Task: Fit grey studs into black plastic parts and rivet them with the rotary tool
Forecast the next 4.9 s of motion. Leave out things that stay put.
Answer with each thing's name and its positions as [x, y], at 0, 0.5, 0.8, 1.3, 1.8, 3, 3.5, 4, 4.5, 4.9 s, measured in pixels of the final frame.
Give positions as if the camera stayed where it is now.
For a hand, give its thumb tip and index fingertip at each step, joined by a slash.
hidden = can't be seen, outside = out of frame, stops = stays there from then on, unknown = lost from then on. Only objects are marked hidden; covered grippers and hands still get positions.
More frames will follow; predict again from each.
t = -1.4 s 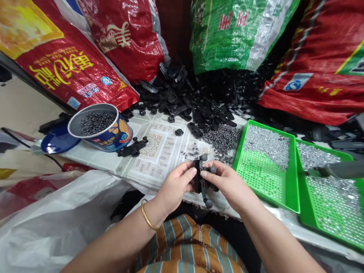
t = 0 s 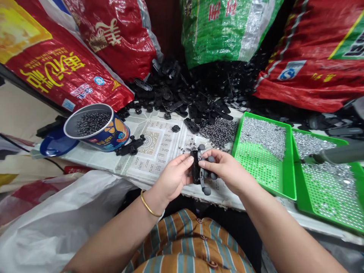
black plastic part with round knobs: [205, 169] [205, 168] [205, 167] [205, 167] [206, 165] [207, 163] [208, 165] [206, 166] [202, 166] [198, 165]
left hand: [194, 159]/[195, 158] [194, 157]/[196, 157] [193, 156]/[196, 156] [195, 155]/[198, 156] [195, 155]/[197, 156] [196, 153]/[198, 155] [196, 154]/[199, 154] [197, 154]/[199, 152] [197, 154]/[199, 152] [198, 159]/[198, 149]

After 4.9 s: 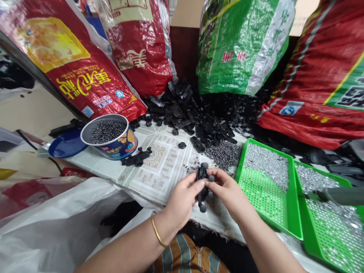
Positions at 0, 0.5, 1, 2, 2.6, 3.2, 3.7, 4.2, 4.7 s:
black plastic part with round knobs: [203, 187] [191, 187] [190, 181] [197, 180] [191, 175] [194, 176] [203, 182] [197, 194] [202, 188]
flat black plastic cover: hidden hidden hidden [209, 183] [196, 179] [196, 178] [203, 181] [199, 200] [202, 193]
left hand: [205, 181]/[204, 170] [194, 184]/[188, 171] [194, 178]/[187, 168] [200, 175]/[190, 163] [192, 173]/[185, 163] [194, 174]/[190, 169] [195, 176]/[194, 171] [202, 187]/[204, 178] [192, 193]/[192, 189]
right hand: [204, 180]/[205, 175] [230, 140]/[226, 135] [241, 138]/[237, 138] [219, 186]/[220, 181] [205, 183]/[210, 185] [206, 182]/[209, 181] [211, 183]/[208, 187] [213, 194]/[205, 178] [211, 199]/[213, 192]

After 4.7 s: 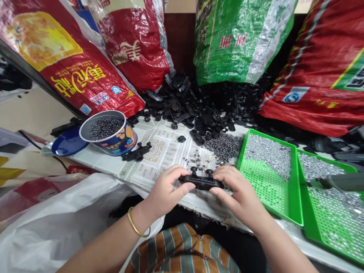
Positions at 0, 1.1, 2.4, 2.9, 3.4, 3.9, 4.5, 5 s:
black plastic part with round knobs: [201, 180] [203, 184] [219, 201] [227, 199] [227, 195] stops
flat black plastic cover: [201, 184] [204, 189] [219, 205] [227, 198] [227, 194] stops
grey rotary power tool: [343, 182] [343, 182] [343, 182] outside outside outside outside outside
left hand: [191, 184]/[191, 180] [194, 191]/[192, 189] [216, 211]/[211, 212] [231, 196]/[230, 197] [232, 190]/[228, 191] [233, 188]/[230, 191] [235, 190]/[231, 192] [236, 190]/[227, 193]
right hand: [210, 189]/[212, 183] [216, 194]/[214, 190] [227, 209]/[226, 203] outside outside outside/[362, 195] outside outside/[318, 182]

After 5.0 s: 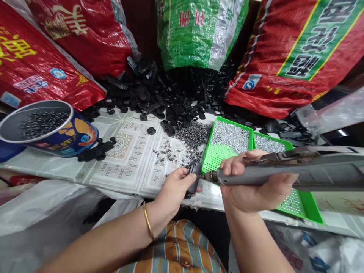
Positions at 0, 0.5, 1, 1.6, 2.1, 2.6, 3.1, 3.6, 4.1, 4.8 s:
black plastic part with round knobs: [193, 179] [193, 180] [192, 180] [188, 186] [190, 185] [189, 186] [189, 187] [195, 186] [213, 170] [203, 164]
flat black plastic cover: [194, 178] [193, 180] [194, 179] [189, 185] [190, 185] [190, 186] [189, 187] [195, 186] [212, 173] [204, 163]
grey rotary power tool: [293, 171] [280, 178] [300, 188] [296, 164] [303, 167] [269, 163] [257, 171] hidden [288, 152] [336, 170]
left hand: [199, 174]/[192, 178] [198, 176]/[194, 179] [199, 177]/[193, 176] [194, 174]/[188, 173] [196, 177]/[190, 176] [195, 177]/[189, 174] [195, 178]/[191, 175] [203, 178]/[199, 175] [215, 172]/[204, 147] [194, 171]/[194, 172]
right hand: [296, 172]/[253, 157] [270, 182]/[239, 173] [351, 212]/[284, 170] [272, 167]/[249, 155] [315, 171]/[267, 154] [279, 166]/[241, 152] [254, 176]/[226, 168] unknown

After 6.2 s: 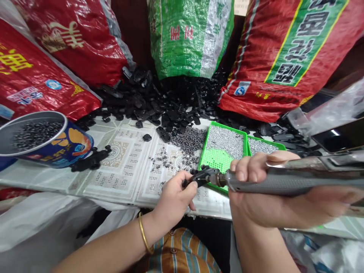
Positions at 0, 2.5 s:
black plastic part with round knobs: [200, 178] [178, 194]
flat black plastic cover: [200, 177] [178, 194]
grey rotary power tool: [296, 178] [357, 143]
right hand: outside/[278, 162] [186, 176]/[186, 169]

